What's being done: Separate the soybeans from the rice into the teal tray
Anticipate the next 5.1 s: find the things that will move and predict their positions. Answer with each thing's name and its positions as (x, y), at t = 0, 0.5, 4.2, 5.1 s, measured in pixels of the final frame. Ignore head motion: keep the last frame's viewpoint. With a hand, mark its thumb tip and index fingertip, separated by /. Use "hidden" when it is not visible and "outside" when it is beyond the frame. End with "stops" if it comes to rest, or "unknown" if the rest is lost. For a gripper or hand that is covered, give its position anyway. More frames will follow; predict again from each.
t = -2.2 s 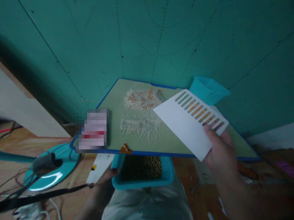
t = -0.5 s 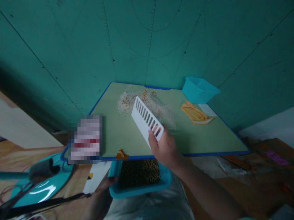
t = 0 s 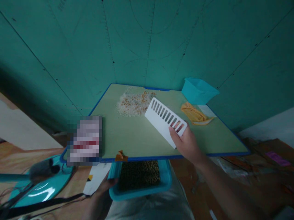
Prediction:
white slotted plastic scraper: (165, 121) (180, 119) (158, 118) (155, 125)
pile of rice mixed with soybeans: (136, 104) (139, 104) (143, 103) (143, 103)
left hand: (118, 177)/(120, 160) (117, 175)/(120, 160) (115, 169)/(120, 163) (121, 178)/(123, 161)
right hand: (170, 129)/(173, 129) (188, 123)/(189, 120) (168, 119)/(168, 115) (166, 126)/(164, 120)

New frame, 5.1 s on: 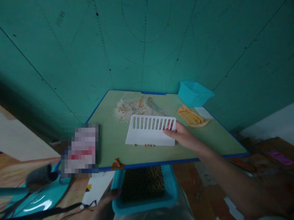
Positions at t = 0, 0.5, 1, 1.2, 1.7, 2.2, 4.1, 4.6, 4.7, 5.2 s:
white slotted plastic scraper: (152, 131) (150, 136) (150, 139) (149, 140) (149, 142) (151, 149) (163, 127) (163, 104) (160, 105) (158, 108)
pile of rice mixed with soybeans: (137, 108) (137, 108) (137, 108) (137, 108) (137, 108) (137, 108) (139, 110) (140, 112) (140, 113) (138, 115)
left hand: (119, 187)/(121, 168) (120, 186)/(123, 168) (124, 181)/(124, 163) (124, 180)/(125, 163) (124, 182)/(124, 162) (112, 184)/(114, 166) unknown
right hand: (163, 131)/(161, 125) (161, 137)/(160, 132) (161, 141)/(160, 136) (160, 140)/(160, 136) (161, 144)/(159, 139) (163, 150)/(160, 145) (175, 126)/(172, 126) (170, 107)/(168, 107) (168, 108)/(166, 107) (167, 111)/(165, 109)

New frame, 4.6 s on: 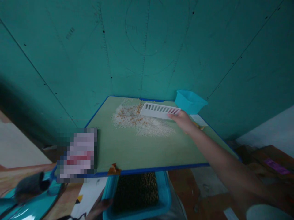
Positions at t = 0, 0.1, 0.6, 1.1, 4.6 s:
white slotted plastic scraper: (160, 111) (157, 112) (156, 115) (150, 119) (159, 128)
pile of rice mixed with soybeans: (139, 119) (138, 119) (137, 121) (136, 121) (133, 121)
right hand: (166, 114)/(165, 114) (165, 115)/(163, 114) (164, 117)/(162, 116) (158, 119)/(157, 118) (169, 123)/(167, 121)

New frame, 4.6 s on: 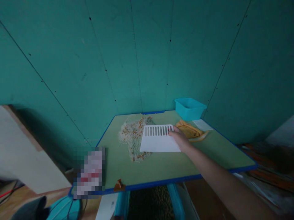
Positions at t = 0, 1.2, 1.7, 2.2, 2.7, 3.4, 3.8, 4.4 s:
white slotted plastic scraper: (160, 139) (160, 138) (158, 143) (157, 143) (157, 148) (156, 149) (155, 149) (155, 152)
right hand: (168, 133)/(167, 131) (169, 134)/(168, 132) (166, 137)/(164, 135) (167, 138)/(164, 135) (166, 141)/(163, 138) (166, 143)/(164, 139) (165, 143)/(162, 140) (165, 145)/(163, 142)

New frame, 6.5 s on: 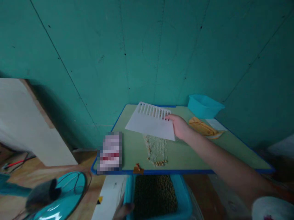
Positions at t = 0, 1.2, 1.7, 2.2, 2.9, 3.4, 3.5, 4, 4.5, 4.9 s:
white slotted plastic scraper: (152, 122) (187, 148) (187, 150) (188, 150) (187, 152) (186, 149) (185, 149) (183, 152) (184, 152) (185, 152)
teal tray holding soybeans: hidden hidden (169, 193) (168, 193) (168, 194) (166, 192) (165, 193) stops
pile of rice mixed with soybeans: (155, 143) (154, 127) stops
right hand: (163, 115)/(161, 115) (194, 138)/(196, 137) (195, 139)/(196, 137) (194, 140)/(196, 139) (195, 142)/(197, 141) (196, 140)/(197, 138) (195, 140)/(196, 137) (192, 142)/(194, 140) (193, 142)/(194, 138) (195, 143)/(197, 140)

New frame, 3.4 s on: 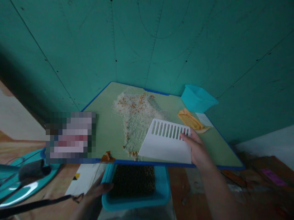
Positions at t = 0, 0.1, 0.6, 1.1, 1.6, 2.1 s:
left hand: (114, 178)/(117, 162) (111, 180)/(116, 161) (108, 183)/(111, 161) stops

